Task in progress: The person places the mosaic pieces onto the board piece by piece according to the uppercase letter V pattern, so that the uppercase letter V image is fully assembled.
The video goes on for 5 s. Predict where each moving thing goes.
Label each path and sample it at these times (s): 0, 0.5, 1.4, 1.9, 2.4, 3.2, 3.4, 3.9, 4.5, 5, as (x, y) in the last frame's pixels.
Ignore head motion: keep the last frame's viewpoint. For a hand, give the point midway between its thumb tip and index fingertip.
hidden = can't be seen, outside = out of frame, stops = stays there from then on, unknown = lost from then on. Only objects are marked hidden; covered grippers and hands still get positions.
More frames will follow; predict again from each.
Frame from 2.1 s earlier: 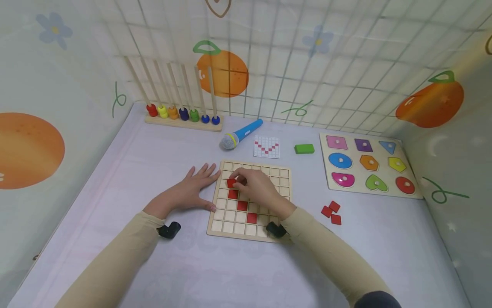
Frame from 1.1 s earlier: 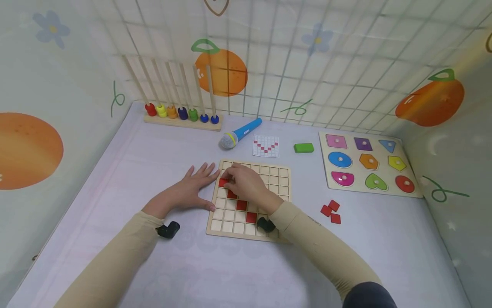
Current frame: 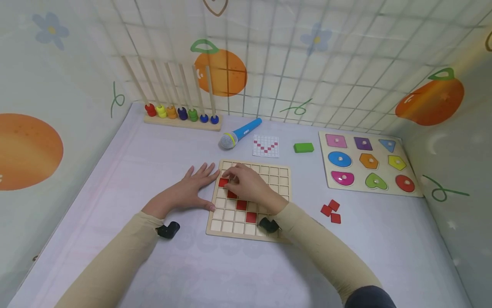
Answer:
red square mosaic tile: (326, 210) (326, 210) (326, 210) hidden hidden (322, 209) (321, 208) (319, 207) (308, 204) (295, 201)
right hand: (223, 182) (232, 184) (259, 194) (279, 196) (304, 202) (321, 210) (319, 210) (316, 208) (307, 203) (295, 201)

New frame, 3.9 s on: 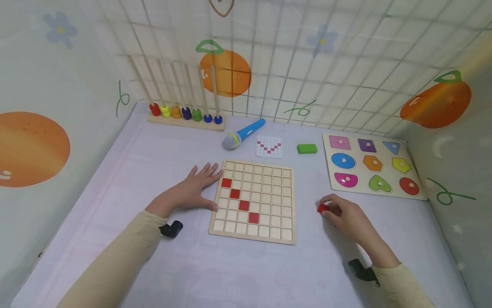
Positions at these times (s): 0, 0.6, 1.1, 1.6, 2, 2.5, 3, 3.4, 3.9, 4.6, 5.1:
red square mosaic tile: (322, 208) (311, 205) (298, 202) (285, 203) (274, 207) (269, 209) stops
right hand: (319, 209) (310, 204) (298, 202) (284, 203) (273, 207) (267, 209) (263, 210) (263, 210) (263, 211) (268, 209) (283, 211)

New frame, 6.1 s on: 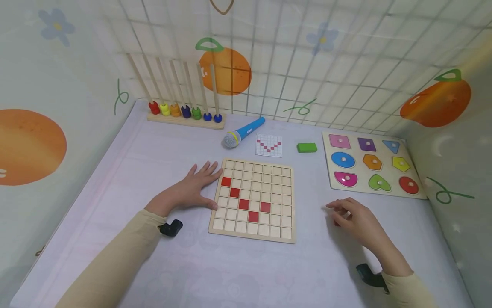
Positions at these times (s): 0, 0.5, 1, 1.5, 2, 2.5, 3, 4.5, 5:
red square mosaic tile: (338, 221) (338, 221) (339, 220) (336, 215) (324, 209) (313, 204) (300, 201) (277, 198) (275, 198)
right hand: (327, 212) (336, 221) (336, 222) (333, 216) (323, 209) (314, 204) (300, 201) (275, 198) (274, 199)

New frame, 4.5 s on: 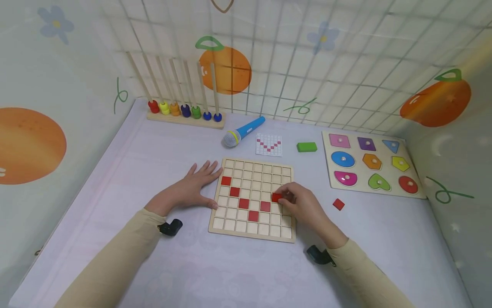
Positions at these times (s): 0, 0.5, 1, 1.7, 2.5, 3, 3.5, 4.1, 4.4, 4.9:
right hand: (275, 198) (274, 198) (273, 198) (275, 198) (294, 202) (315, 202) (330, 202) (336, 203) stops

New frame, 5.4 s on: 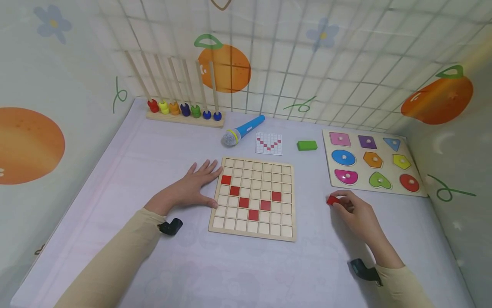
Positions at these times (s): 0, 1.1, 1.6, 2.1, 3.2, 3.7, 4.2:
red square mosaic tile: (332, 200) (311, 193) (298, 192) (293, 189) (286, 187) stops
right hand: (332, 200) (312, 193) (298, 191) (292, 188) (285, 189) stops

